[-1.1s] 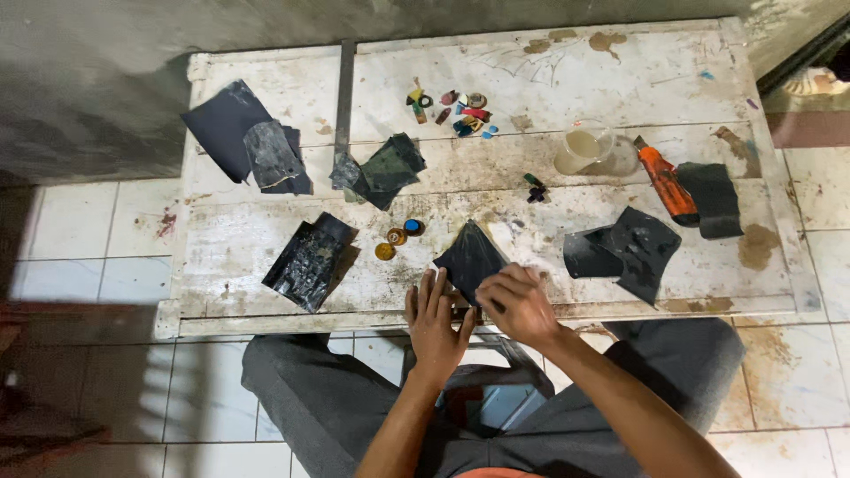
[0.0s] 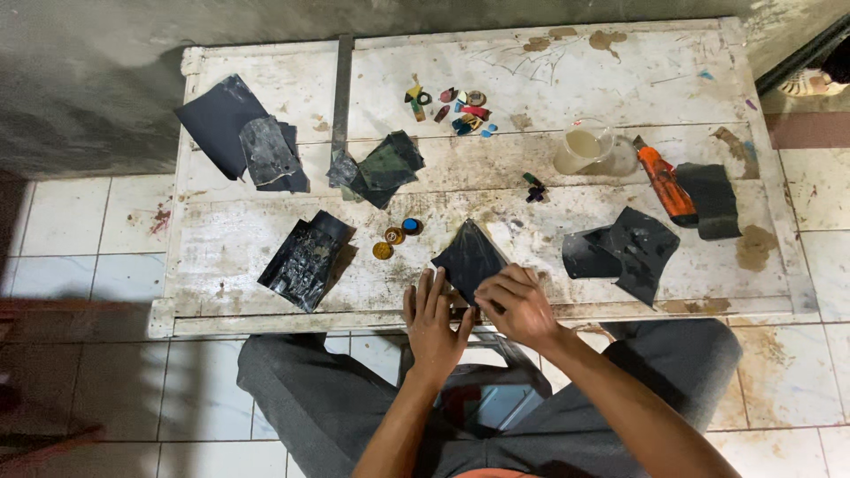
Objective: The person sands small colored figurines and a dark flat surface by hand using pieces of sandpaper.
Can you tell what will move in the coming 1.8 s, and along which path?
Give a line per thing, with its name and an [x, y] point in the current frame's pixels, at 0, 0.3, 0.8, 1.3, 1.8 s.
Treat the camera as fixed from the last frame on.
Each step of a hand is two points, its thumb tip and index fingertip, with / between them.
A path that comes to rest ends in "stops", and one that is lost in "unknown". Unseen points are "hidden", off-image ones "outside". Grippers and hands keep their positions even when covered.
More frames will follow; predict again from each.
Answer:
small dark figurine piece: [479, 296] [480, 265] stops
right hand: [475, 297]/[480, 302] [475, 264]/[482, 270] [477, 261]/[482, 264] [476, 258]/[482, 263] [471, 263]/[477, 264]

